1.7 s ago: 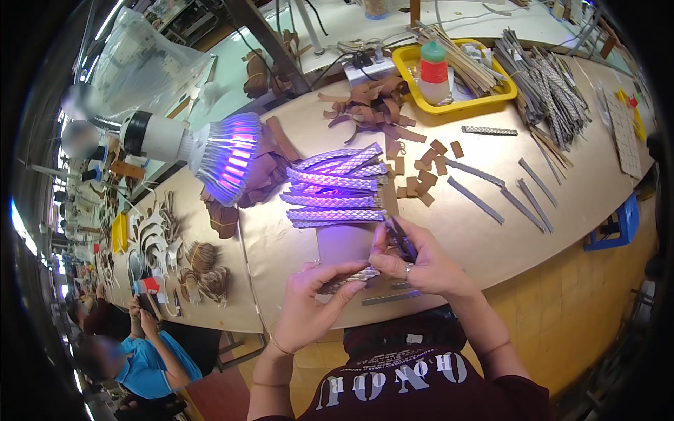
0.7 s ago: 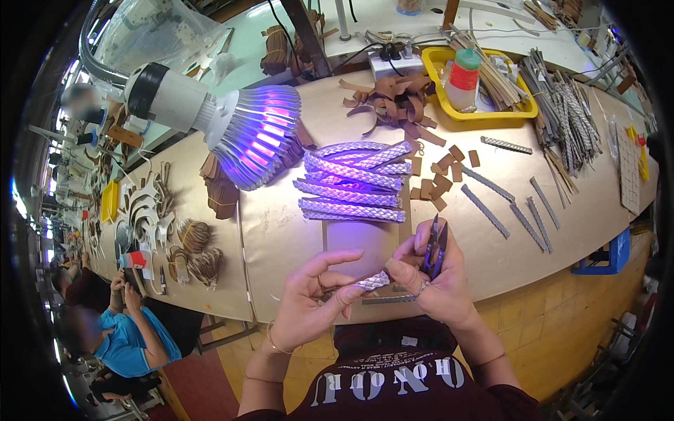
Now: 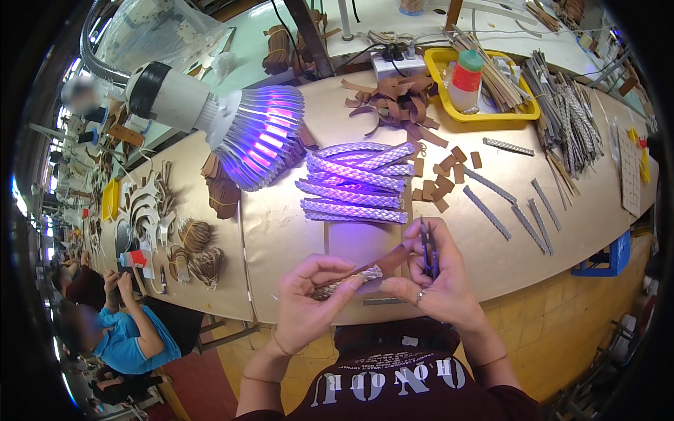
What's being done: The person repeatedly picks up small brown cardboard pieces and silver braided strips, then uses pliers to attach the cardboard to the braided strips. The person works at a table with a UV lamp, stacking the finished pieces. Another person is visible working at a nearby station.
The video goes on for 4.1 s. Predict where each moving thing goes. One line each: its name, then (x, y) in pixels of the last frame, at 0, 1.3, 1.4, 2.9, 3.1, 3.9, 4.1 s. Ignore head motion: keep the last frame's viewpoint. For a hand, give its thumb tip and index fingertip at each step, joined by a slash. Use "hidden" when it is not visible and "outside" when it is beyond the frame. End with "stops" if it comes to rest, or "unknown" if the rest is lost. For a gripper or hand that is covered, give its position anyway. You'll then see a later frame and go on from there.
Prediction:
black thread snips: (429, 250) (419, 253) (419, 252) (414, 249) (403, 242) (435, 239) (439, 231)
silver braided strip: (348, 283) (350, 267) (353, 268) (343, 256) (338, 255) (397, 232) (407, 226)
brown backing strip: (377, 267) (387, 261) (387, 261) (369, 253) (370, 252) (430, 214) (441, 211)
left hand: (356, 281)/(351, 265) (363, 280)/(359, 256) (366, 288)/(360, 265) (348, 264)/(353, 250) (353, 257)/(351, 242) (417, 231)/(417, 225) (426, 229)/(425, 223)
right hand: (383, 280)/(409, 241) (387, 265)/(401, 242) (387, 266)/(402, 244) (379, 261)/(388, 255) (374, 252)/(380, 239) (447, 235)/(427, 245) (448, 227)/(435, 249)

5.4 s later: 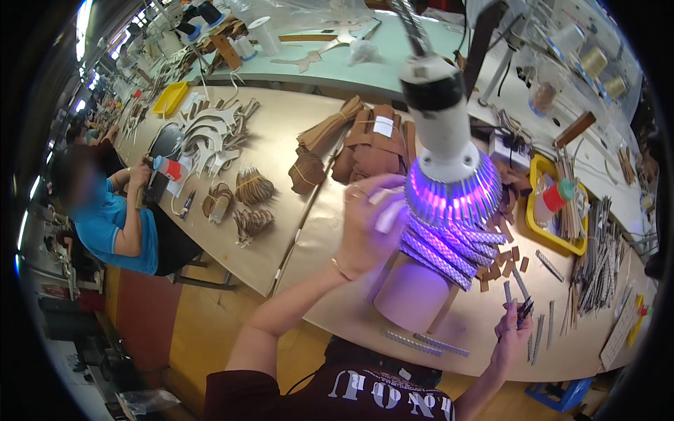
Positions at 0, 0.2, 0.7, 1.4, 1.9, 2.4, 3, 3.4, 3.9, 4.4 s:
black thread snips: (523, 313) (533, 298) (548, 242) (366, 258) (376, 254) (379, 254) (373, 264) (344, 255) (373, 267) (366, 272)
banded bundle of brown strips with label: (329, 126) (329, 126) (339, 114) (316, 205) (318, 220) (323, 228) (315, 231) (295, 226) (315, 231) (311, 229)
left hand: (405, 208)/(409, 189) (331, 150)/(324, 135) (337, 125)/(328, 120) (317, 212)/(335, 198) (324, 234)/(335, 215) (328, 245)/(337, 223) (315, 255)/(317, 219) (297, 253)/(311, 207) (321, 254)/(333, 220) (322, 256)/(327, 219)
right hand: (510, 304)/(506, 303) (522, 286)/(520, 292) (527, 231)/(530, 233) (330, 265)/(351, 240) (336, 267)/(353, 253) (349, 270)/(355, 256) (335, 263)/(340, 270) (324, 262)/(327, 270) (350, 261)/(344, 275) (332, 276)/(343, 273)

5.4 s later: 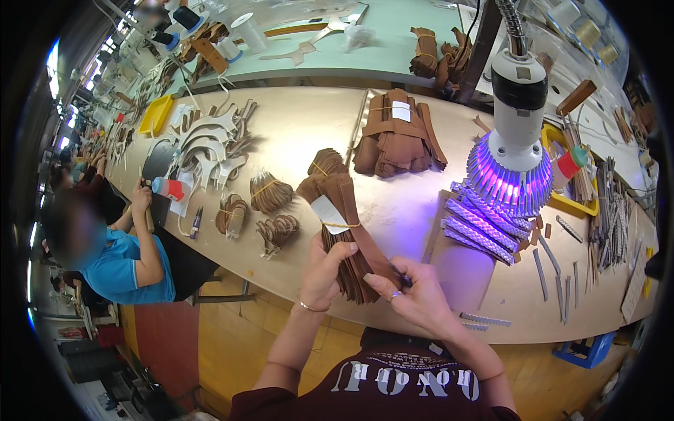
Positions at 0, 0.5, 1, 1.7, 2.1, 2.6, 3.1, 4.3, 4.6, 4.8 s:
black thread snips: (404, 280) (400, 283) (396, 286) (394, 266) (365, 283) (392, 278) (491, 312) (521, 314) (492, 329) (514, 306)
banded bundle of brown strips with label: (341, 232) (289, 225) (326, 242) (308, 251) (312, 250) (324, 208) (327, 216) stops
brown backing strip: (366, 242) (392, 268) (401, 210) stops
brown backing strip: hidden (335, 232) (361, 257) (409, 210) (409, 210) (409, 210) (417, 211) (487, 317) (485, 314) (476, 298)
brown backing strip: hidden hidden hidden (342, 286) (341, 280) (378, 240) (408, 254) stops
left hand: (352, 245)/(350, 224) (290, 228)/(299, 205) (318, 252)/(342, 219) (291, 270)/(330, 208) (299, 268)/(323, 216) (324, 222)/(312, 192) (398, 220)/(401, 210) (444, 344)/(457, 312) (463, 320)/(468, 296) (443, 295)/(440, 278)
right hand: (369, 281)/(380, 281) (372, 299)/(397, 280) (374, 285)/(379, 272) (362, 280)/(380, 249) (357, 292)/(359, 276) (390, 284)/(399, 264) (463, 312)/(467, 296) (496, 322)/(503, 268) (474, 338)/(494, 264) (485, 311)/(511, 246)

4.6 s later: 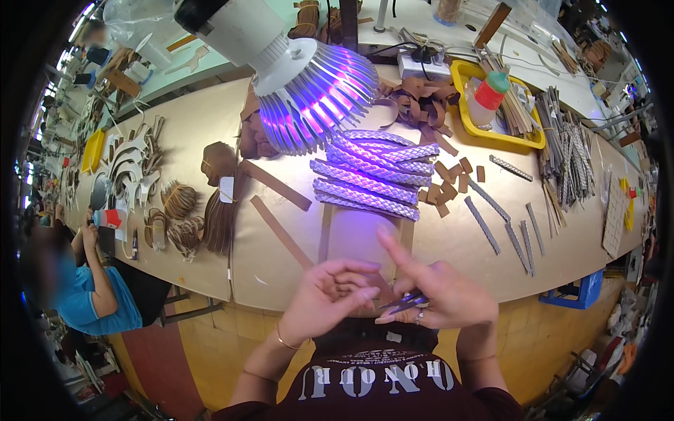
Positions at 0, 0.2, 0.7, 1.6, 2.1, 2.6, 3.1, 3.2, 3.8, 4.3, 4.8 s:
black thread snips: (403, 303) (432, 270) (428, 243) (445, 259) (456, 270) (467, 237) (494, 195) (498, 200) (471, 189) (451, 174) (468, 221)
brown backing strip: (379, 286) (364, 268) (368, 246) stops
silver braided strip: hidden hidden hidden (397, 281) (358, 260) (367, 213) (402, 167) (406, 169) (374, 170) (347, 197) (431, 208)
left hand: (371, 295)/(373, 265) (341, 269)/(336, 250) (330, 246)/(313, 223) (364, 290)/(359, 266) (314, 252)/(309, 233) (314, 206)/(311, 186) (342, 158)/(344, 129) (352, 163)/(354, 138) (317, 163)/(299, 124) (309, 216)/(301, 192) (348, 264)/(347, 242)
right hand: (386, 316)/(385, 223) (395, 281)/(410, 198) (405, 245)/(425, 211) (418, 290)/(413, 284) (405, 290)/(417, 237) (414, 238)/(422, 210) (456, 182)/(454, 170) (462, 187)/(459, 174) (425, 186)/(426, 172) (409, 181)/(399, 163) (420, 217)/(416, 168)

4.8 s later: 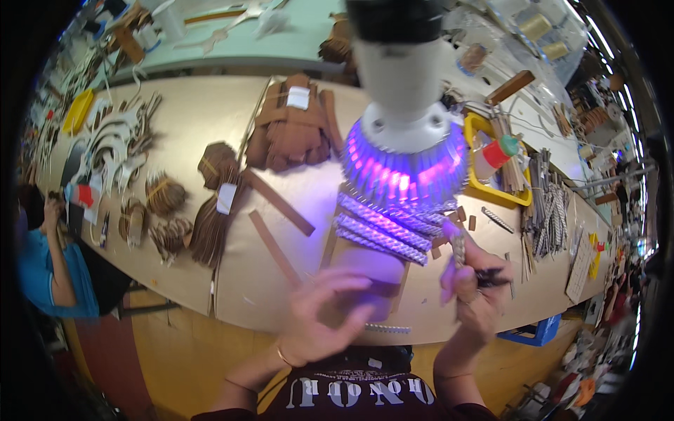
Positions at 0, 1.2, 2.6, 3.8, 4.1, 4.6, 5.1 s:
black thread snips: (489, 278) (424, 329) hidden hidden hidden hidden hidden
brown backing strip: (375, 286) (375, 286) (387, 254) hidden hidden hidden hidden
silver braided strip: (459, 263) (409, 320) (390, 247) stops
left hand: (358, 299)/(360, 278) (354, 306)/(342, 281) (372, 249)/(372, 238) (360, 245)/(350, 220) (360, 246)/(350, 222) (360, 248)/(348, 219) (361, 247)/(348, 216)
right hand: (452, 271)/(448, 224) (405, 323)/(404, 311) (404, 251)/(411, 240) (402, 250)/(400, 217) (404, 251)/(399, 215) (404, 251)/(397, 220) (402, 247)/(401, 230)

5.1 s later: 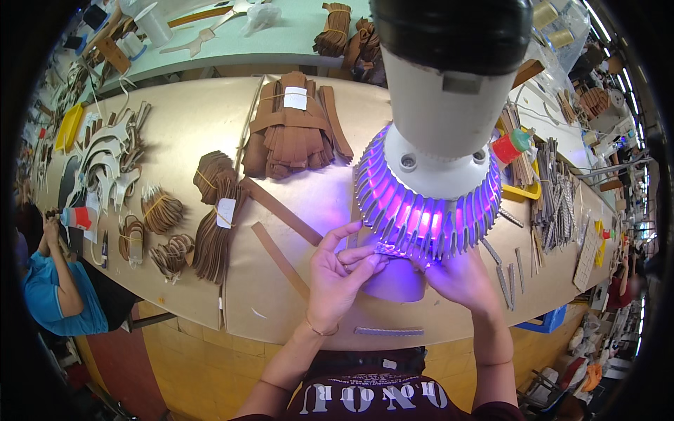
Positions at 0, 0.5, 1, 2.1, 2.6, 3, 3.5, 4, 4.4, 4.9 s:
black thread snips: hidden hidden hidden hidden (465, 258) (449, 256) (429, 257) (425, 256) (442, 258) (454, 279)
brown backing strip: hidden hidden hidden hidden (400, 256) (389, 254) (379, 256) (373, 256) (374, 248) (443, 234)
silver braided strip: (398, 254) (398, 254) (397, 255) hidden (409, 251) (400, 249) (390, 252) (384, 251) (383, 245) (428, 253)
left hand: (372, 257)/(357, 223) (371, 257)/(355, 222) (370, 252)/(355, 223) (376, 268)/(384, 244) (369, 276)/(386, 254) (364, 275)/(382, 252) (358, 276)/(377, 257) (355, 279)/(374, 257) (376, 276)/(391, 248) (437, 258)/(435, 250)
right hand: (414, 256)/(413, 237) (414, 256)/(408, 227) (410, 255)/(410, 229) (404, 250)/(420, 233) (444, 261)/(446, 270) (433, 256)/(428, 265) (415, 253)/(408, 264) (407, 253)/(409, 273) (416, 262)/(418, 261) (466, 278)/(444, 264)

